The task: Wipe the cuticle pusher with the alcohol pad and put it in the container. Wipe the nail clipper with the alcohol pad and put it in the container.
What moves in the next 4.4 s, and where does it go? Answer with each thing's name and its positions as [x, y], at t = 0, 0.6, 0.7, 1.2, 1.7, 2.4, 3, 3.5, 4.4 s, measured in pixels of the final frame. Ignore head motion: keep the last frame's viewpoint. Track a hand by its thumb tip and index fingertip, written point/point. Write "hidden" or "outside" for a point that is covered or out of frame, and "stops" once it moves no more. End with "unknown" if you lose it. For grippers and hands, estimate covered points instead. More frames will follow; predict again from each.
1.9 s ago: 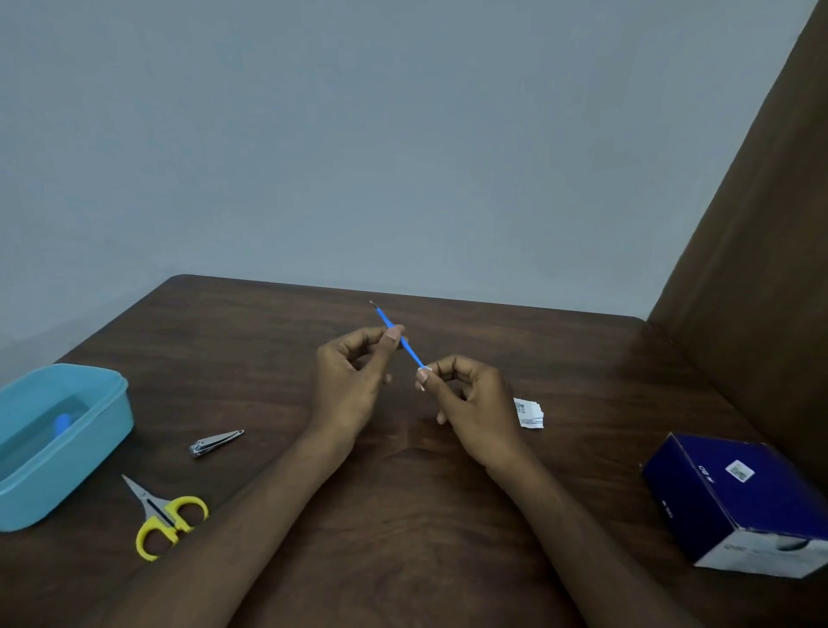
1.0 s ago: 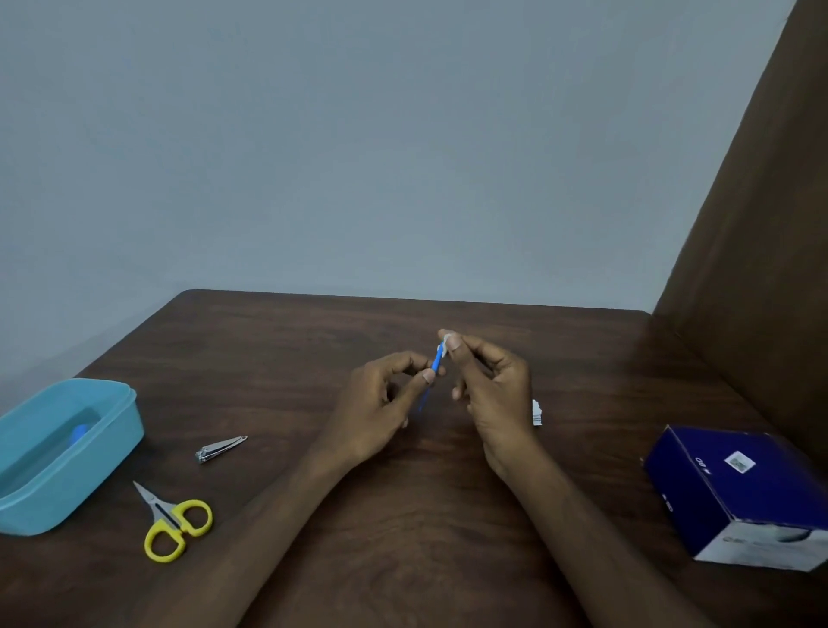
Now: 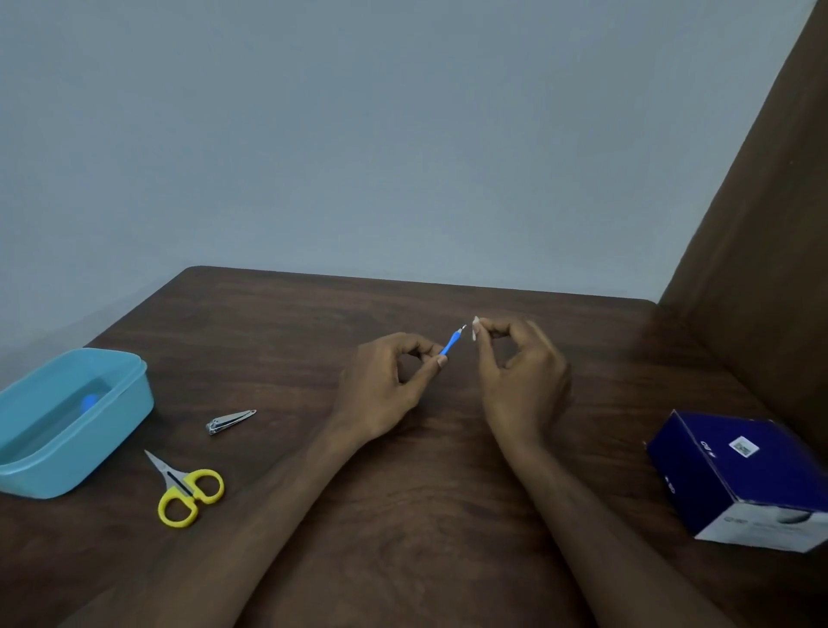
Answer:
blue cuticle pusher: [439, 361] [388, 340] [362, 352] [1, 391] hidden hidden hidden hidden hidden
white alcohol pad: [475, 326] [384, 374] [372, 389] [325, 451] [342, 440] [346, 435] [398, 383] [453, 358] [465, 338]
silver nail clipper: [230, 421] [230, 421] [230, 421] [230, 421] [230, 421] [230, 421] [344, 400] [438, 358] [461, 364]
left hand: [440, 356]/[439, 358] [392, 333]/[386, 331] [363, 344]/[355, 349] [20, 373]/outside [69, 395]/[35, 381] [214, 384]/[227, 372] [342, 406]/[331, 412] [440, 354]/[432, 355] [455, 354]/[451, 352]
right hand: [484, 321]/[487, 331] [390, 369]/[392, 379] [378, 380]/[380, 394] [326, 436]/[339, 457] [341, 428]/[354, 449] [345, 425]/[358, 445] [402, 374]/[410, 389] [462, 355]/[453, 351] [460, 335]/[453, 357]

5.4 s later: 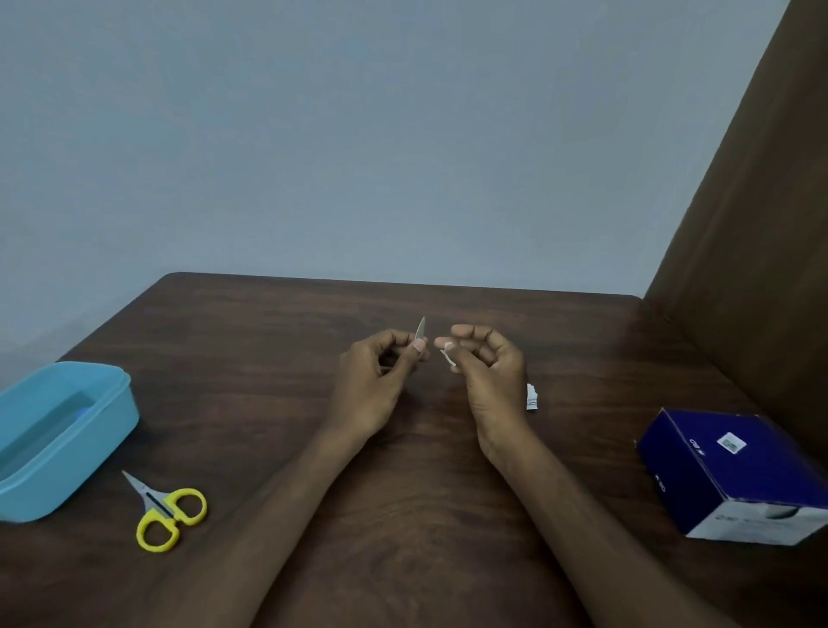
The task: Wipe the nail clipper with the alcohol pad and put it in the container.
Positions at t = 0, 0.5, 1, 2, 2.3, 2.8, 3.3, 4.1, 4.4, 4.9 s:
white alcohol pad: [449, 355] [439, 346] [442, 343] [448, 335] [450, 335] [446, 334] [451, 331] [452, 326] [457, 323] [446, 331]
silver nail clipper: [419, 335] [423, 343] [436, 358] [441, 350] [440, 348] [449, 344] [445, 343] stops
left hand: [420, 342]/[426, 350] [418, 342]/[427, 351] [434, 365]/[439, 353] [433, 355]/[446, 343] [432, 354]/[445, 346] [437, 353]/[442, 352] stops

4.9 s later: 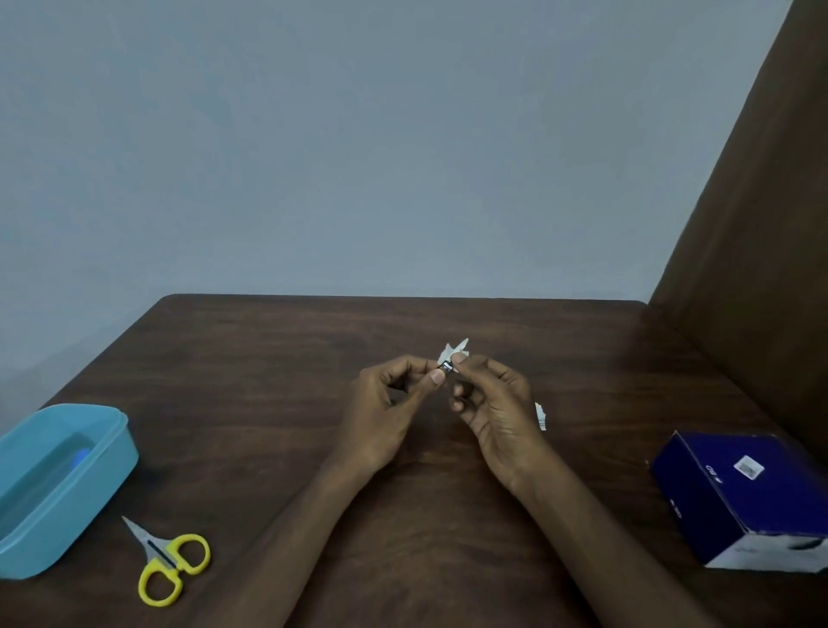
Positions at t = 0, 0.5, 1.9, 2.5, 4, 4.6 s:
left hand: [438, 374]/[443, 373] [438, 374]/[444, 371] [433, 374]/[442, 369] [437, 374]/[447, 367] [415, 358]/[442, 348] [433, 372]/[443, 350]
right hand: [450, 361]/[454, 367] [450, 360]/[454, 365] [448, 361]/[448, 365] [455, 359]/[470, 375] [445, 357]/[463, 346] [459, 348]/[462, 347]

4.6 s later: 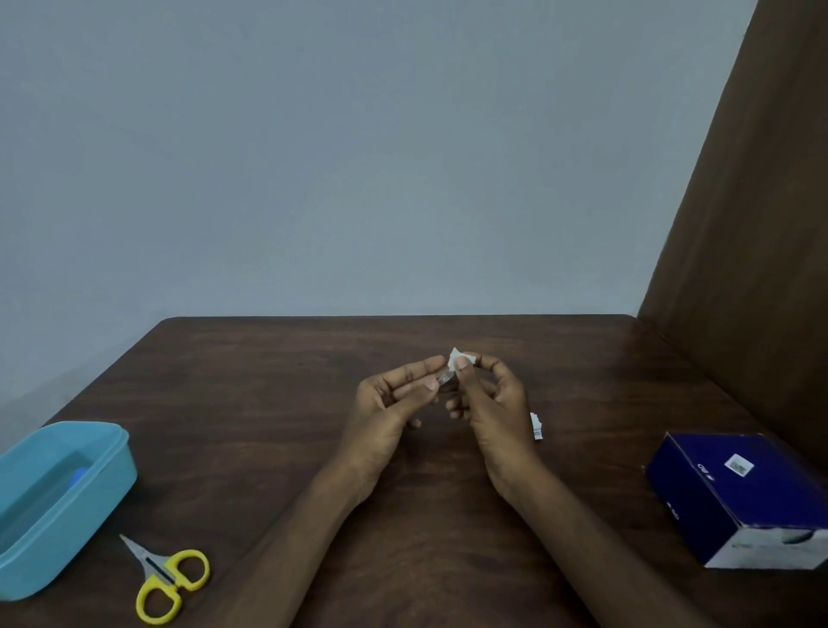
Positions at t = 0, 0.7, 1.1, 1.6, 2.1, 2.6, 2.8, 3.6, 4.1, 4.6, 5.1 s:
white alcohol pad: [459, 357] [445, 381] [449, 377] [439, 372] [440, 386] [445, 380] [438, 378] [442, 386] [430, 394] [434, 394] [432, 409]
silver nail clipper: [445, 375] [440, 373] [440, 372] [431, 368] [434, 368] [436, 374] [437, 372] [440, 399] [427, 395] [420, 394] [429, 397]
left hand: [430, 381]/[439, 360] [424, 380]/[420, 367] [431, 389]/[428, 381] [428, 387]/[428, 388] [429, 385]/[428, 388] [437, 387]/[431, 393] [442, 390]/[436, 391] [430, 377]/[424, 381] [424, 374]/[419, 381] [416, 374]/[412, 380] [425, 380]/[425, 386]
right hand: [455, 358]/[458, 358] [449, 380]/[453, 378] [447, 384]/[446, 376] [436, 377]/[439, 372] [437, 384]/[441, 382] [444, 381]/[448, 383] [439, 382]/[445, 386] [445, 377]/[447, 382] [432, 391]/[436, 396] [436, 387]/[441, 387] [429, 401]/[435, 388]

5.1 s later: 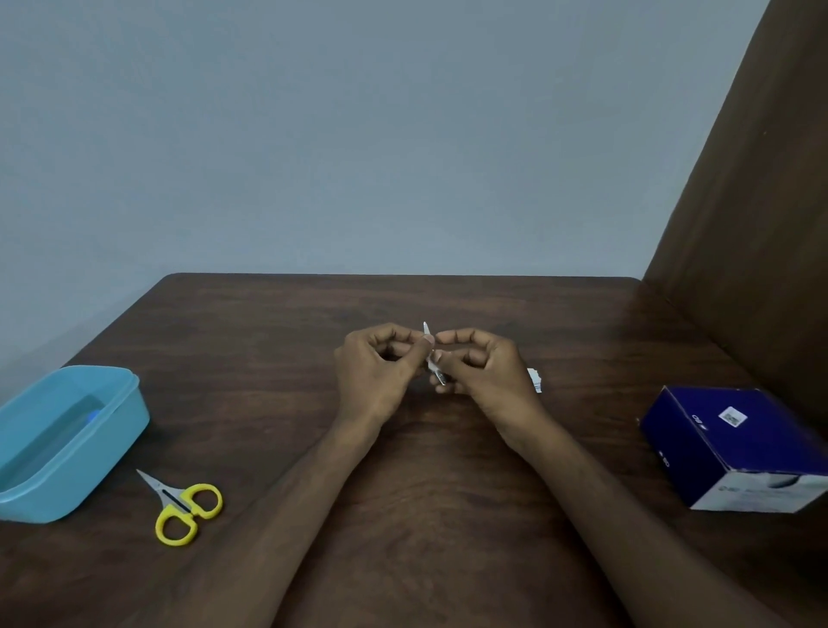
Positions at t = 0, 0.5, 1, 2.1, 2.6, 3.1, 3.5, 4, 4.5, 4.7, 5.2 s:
white alcohol pad: [435, 364] [431, 369] [433, 363] [442, 354] [457, 325] [437, 341] [447, 338] [445, 350] [452, 350] [445, 350] [360, 400]
silver nail clipper: [432, 352] [435, 354] [429, 349] [441, 357] [433, 351] [428, 343] [429, 336] [430, 339] [432, 345] [424, 344] [324, 379]
left hand: [429, 335]/[428, 341] [432, 335]/[432, 341] [429, 332]/[427, 338] [445, 367]/[435, 322] [437, 359]/[427, 330] [426, 346]/[419, 330] [423, 343]/[418, 326] [425, 346]/[423, 327] [429, 351]/[426, 335] [419, 351]/[417, 336] [313, 391]/[314, 372]
right hand: [432, 355]/[438, 344] [431, 354]/[440, 344] [435, 356]/[441, 337] [439, 350]/[445, 343] [463, 321]/[464, 324] [438, 334]/[447, 337] [450, 330]/[456, 335] [439, 343]/[447, 342] [438, 350]/[444, 346] [435, 347]/[443, 346] [374, 400]/[368, 389]

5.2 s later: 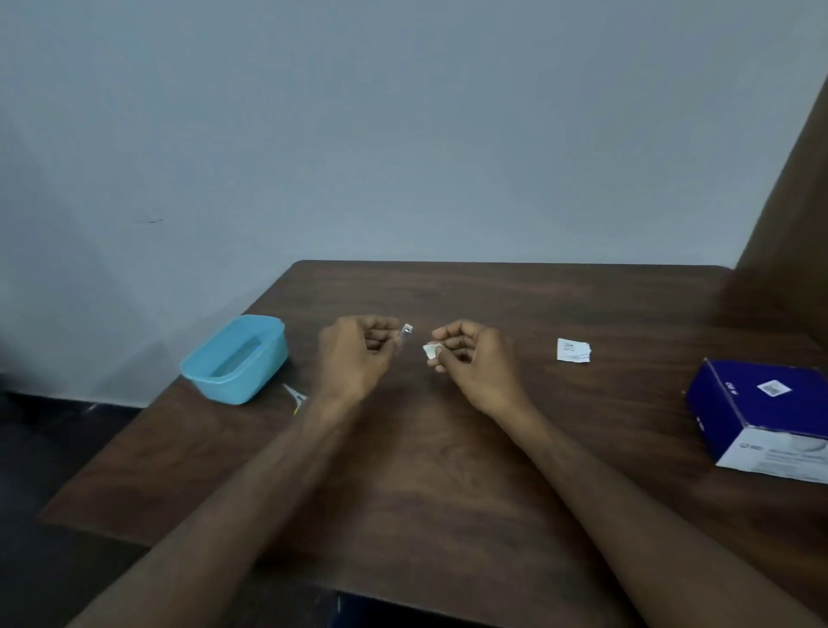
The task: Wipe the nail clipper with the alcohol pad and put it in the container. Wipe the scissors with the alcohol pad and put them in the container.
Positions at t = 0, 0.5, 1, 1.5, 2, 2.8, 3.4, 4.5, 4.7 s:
white alcohol pad: [431, 350] [352, 368] [386, 368] [384, 370] [399, 361] [475, 329] [482, 327] [489, 315] [495, 313]
silver nail clipper: [405, 331] [238, 319] [241, 334] [244, 348] [247, 361] stops
yellow-handled scissors: [298, 399] [298, 399] [298, 399] [298, 399] [360, 375] [446, 343] [464, 318] [483, 314] [481, 313]
left hand: [397, 340]/[398, 327] [228, 325]/[226, 319] [245, 355]/[231, 341] [298, 370]/[287, 366] [356, 392]/[347, 380] [456, 356]/[443, 328] [471, 318]/[467, 321] [464, 293]/[470, 306] [462, 294]/[467, 306]
right hand: [442, 351]/[437, 341] [359, 364]/[354, 363] [392, 364]/[387, 362] [388, 366]/[386, 364] [403, 358]/[400, 356] [482, 329]/[479, 323] [491, 325]/[489, 322] [492, 311]/[512, 311] [493, 309]/[526, 302]

